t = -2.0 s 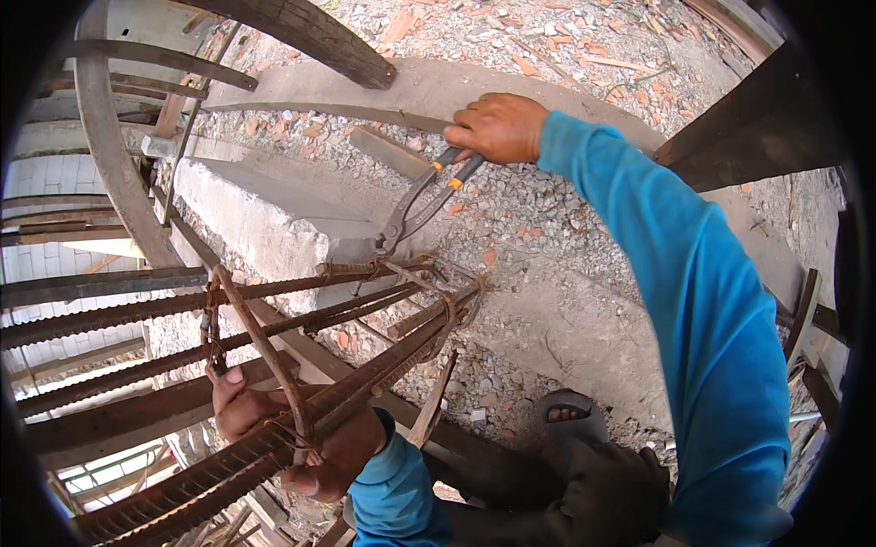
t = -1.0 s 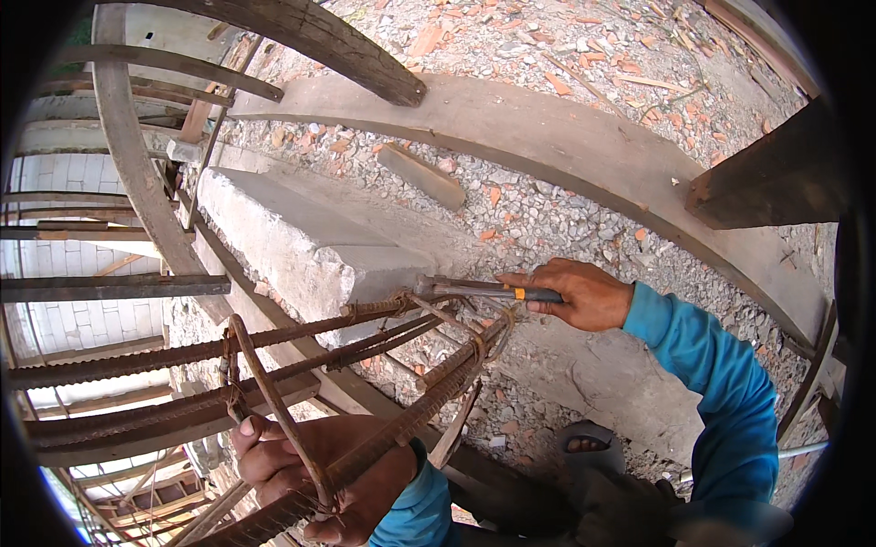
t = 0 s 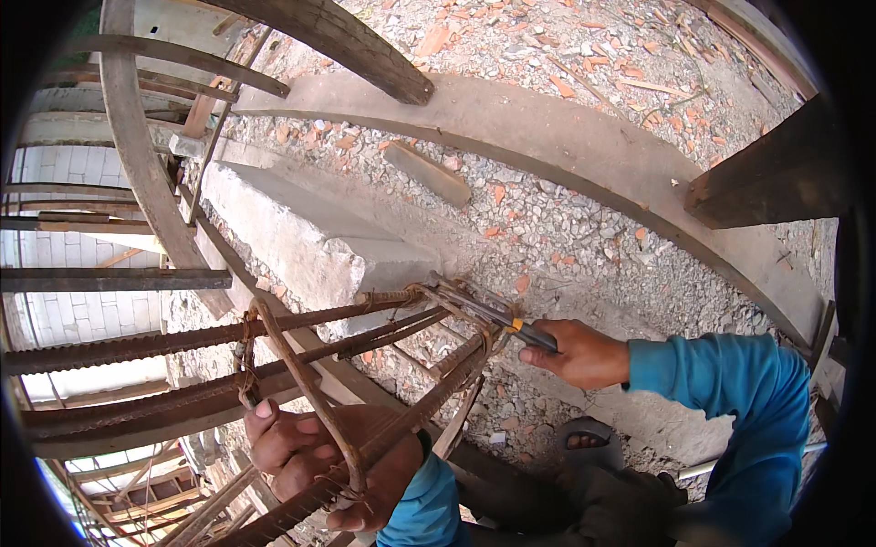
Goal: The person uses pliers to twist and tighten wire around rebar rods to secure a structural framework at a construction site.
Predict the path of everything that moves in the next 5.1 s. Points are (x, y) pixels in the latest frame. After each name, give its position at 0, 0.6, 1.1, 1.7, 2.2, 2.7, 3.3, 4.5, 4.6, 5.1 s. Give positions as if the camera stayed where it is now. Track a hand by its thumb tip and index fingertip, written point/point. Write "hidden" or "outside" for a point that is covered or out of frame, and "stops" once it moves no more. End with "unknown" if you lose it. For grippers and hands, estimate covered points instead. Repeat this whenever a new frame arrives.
metal pliers with orange and grey handles: (493, 316) (504, 248) (494, 233) (491, 321) (495, 284) (513, 310) (495, 282) (506, 260) (502, 279) (498, 268)
left hand: (316, 518)/(287, 445) (325, 505)/(278, 446) (316, 508)/(293, 405) (300, 532)/(276, 435) (319, 525)/(281, 442) (303, 515)/(259, 417) (311, 496)/(276, 407) (312, 507)/(291, 437) (320, 518)/(280, 446) (289, 517)/(275, 475)
right hand: (527, 328)/(527, 315) (545, 246)/(552, 232) (536, 209)/(527, 192) (530, 326)/(531, 311) (522, 300)/(528, 296) (543, 333)/(522, 304) (532, 304)/(511, 279) (548, 275)/(519, 249) (547, 292)/(517, 269) (536, 288)/(499, 262)

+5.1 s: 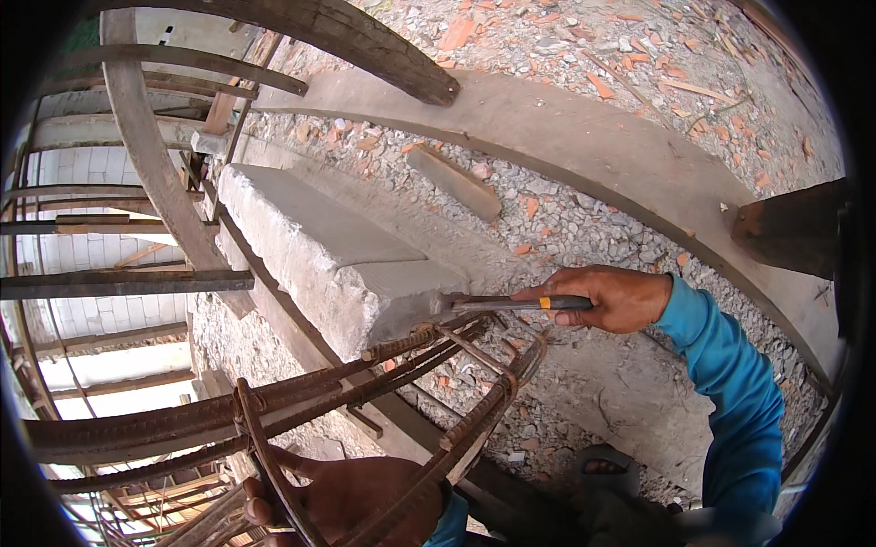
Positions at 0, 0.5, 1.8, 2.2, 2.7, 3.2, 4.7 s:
metal pliers with orange and grey handles: (520, 304) (494, 279) (512, 306) (506, 293) (509, 295) (520, 278) (548, 331)
left hand: outside/(279, 529) (334, 325)/(370, 327) (407, 319)/(406, 321) (406, 318)/(407, 321) (419, 312)/(418, 318) outside/(178, 415) outside/(173, 428)
right hand: (560, 326)/(521, 298) (551, 292)/(505, 266) (554, 324)/(514, 294) (567, 290)/(508, 278) (560, 304)/(555, 282) (563, 284)/(569, 261) (575, 358)/(554, 320)

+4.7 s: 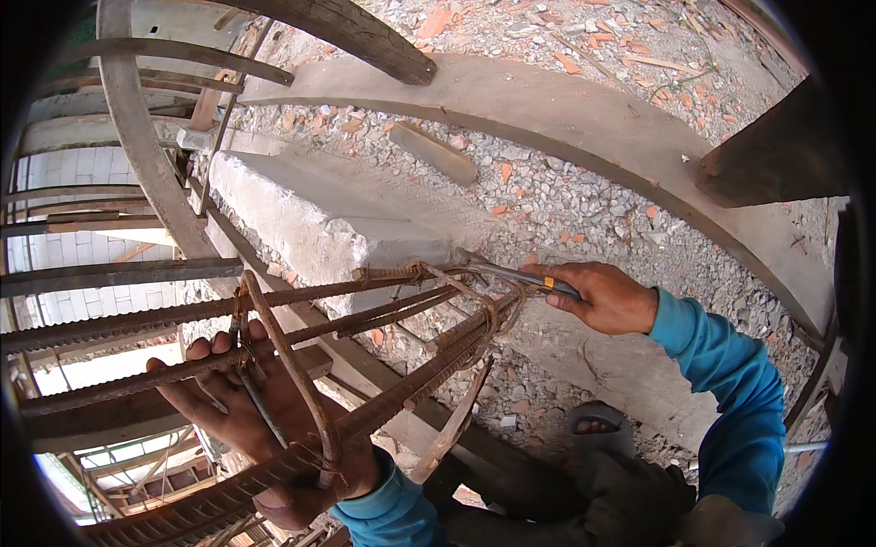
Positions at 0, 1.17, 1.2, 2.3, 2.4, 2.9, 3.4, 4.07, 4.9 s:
metal pliers with orange and grey handles: (526, 278) (486, 224) (491, 239) (501, 259) (495, 255) (446, 216) (386, 241) (476, 218) (485, 264)
left hand: (244, 492)/(166, 361) (251, 472)/(165, 358) (249, 472)/(163, 363) (249, 489)/(169, 363) (254, 502)/(175, 360) (309, 327)/(341, 305) (324, 274)/(371, 276) (341, 289)/(367, 276) (391, 297)/(398, 251)
right hand: (553, 302)/(530, 267) (522, 222)/(525, 209) (527, 241)/(530, 226) (534, 280)/(511, 253) (529, 272)/(507, 245) (458, 261)/(463, 236) (422, 280)/(409, 234) (512, 221)/(489, 194) (495, 284)/(497, 268)

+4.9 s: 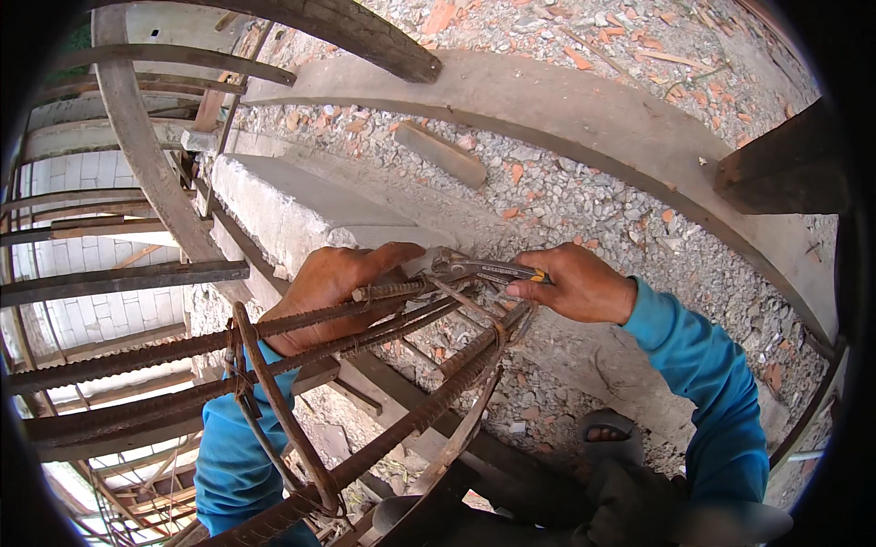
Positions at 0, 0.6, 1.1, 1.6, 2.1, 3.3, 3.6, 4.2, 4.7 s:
metal pliers with orange and grey handles: (504, 271) (510, 282) (509, 260) (505, 222) (495, 212) (500, 218) (493, 222) (494, 259) (480, 247)
left hand: (406, 307)/(414, 259) (422, 294)/(436, 243) (412, 306)/(428, 260) (418, 294)/(421, 263) (401, 306)/(418, 257) (401, 309)/(404, 298) (405, 312)/(406, 301) (416, 311)/(417, 278) (414, 312)/(423, 278)
right hand: (513, 293)/(516, 275) (551, 289)/(525, 272) (547, 270)/(513, 256) (546, 242)/(478, 213) (525, 210)/(466, 213) (533, 218)/(469, 213) (518, 197)/(462, 205) (532, 245)/(514, 233) (544, 247)/(535, 236)

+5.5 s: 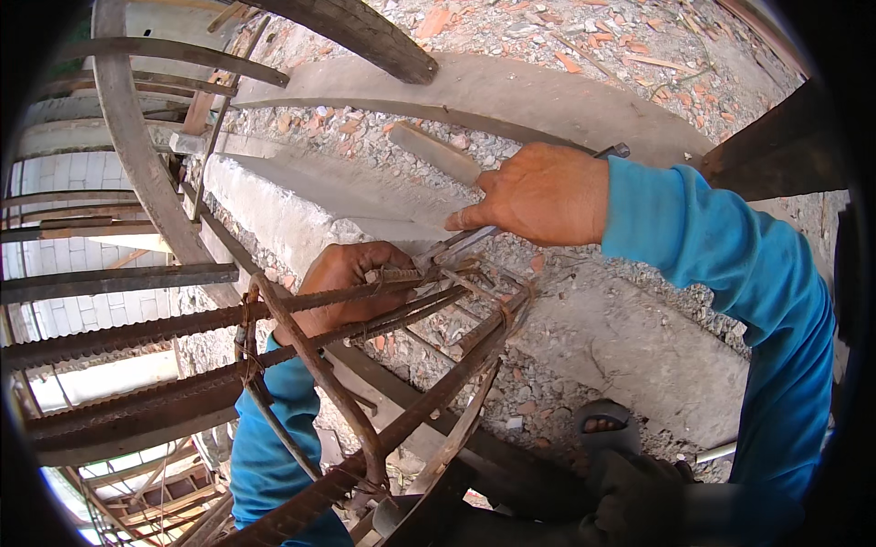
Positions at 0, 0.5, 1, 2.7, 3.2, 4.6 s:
metal pliers with orange and grey handles: (476, 232) (493, 240) (498, 227) (573, 313) (603, 270) (527, 292)
left hand: (405, 300)/(408, 281) (379, 311)/(377, 260) outside/(101, 424) (171, 503)/(96, 378) (172, 453)/(103, 365) (191, 474)/(95, 384)
right hand: (511, 219)/(460, 213) (529, 250)/(531, 226) (530, 220)/(529, 204) (599, 342)/(630, 343) (614, 308)/(609, 282) (502, 306)/(543, 324)

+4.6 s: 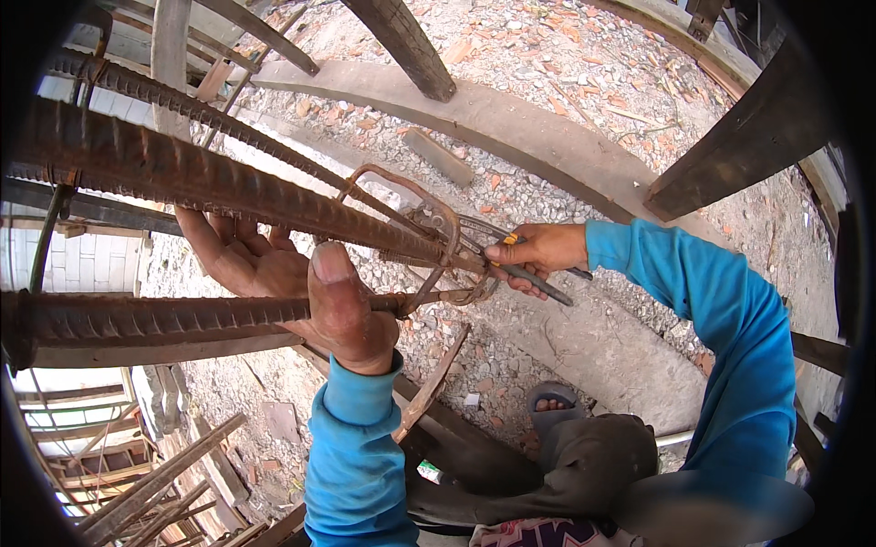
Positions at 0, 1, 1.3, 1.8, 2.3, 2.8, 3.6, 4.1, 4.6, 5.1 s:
metal pliers with orange and grey handles: (504, 249) (497, 235) (502, 237) (493, 215) (493, 218) (492, 239) (491, 228) (501, 242) (501, 247) (506, 209)
left hand: (309, 247)/(192, 199) (334, 254)/(187, 203) (336, 243)/(183, 209) (335, 244)/(178, 214) (334, 236)/(187, 209) (322, 231)/(191, 206) (321, 233)/(186, 207) (343, 231)/(199, 202) (336, 229)/(191, 207) (334, 229)/(185, 207)
right hand: (487, 253)/(513, 278) (538, 281)/(536, 248) (538, 280)/(545, 260) (537, 230)/(532, 215) (514, 220)/(517, 208) (547, 274)/(555, 246) (527, 260)/(532, 231) (532, 274)/(541, 261) (529, 277)/(533, 270) (544, 218)/(544, 223)

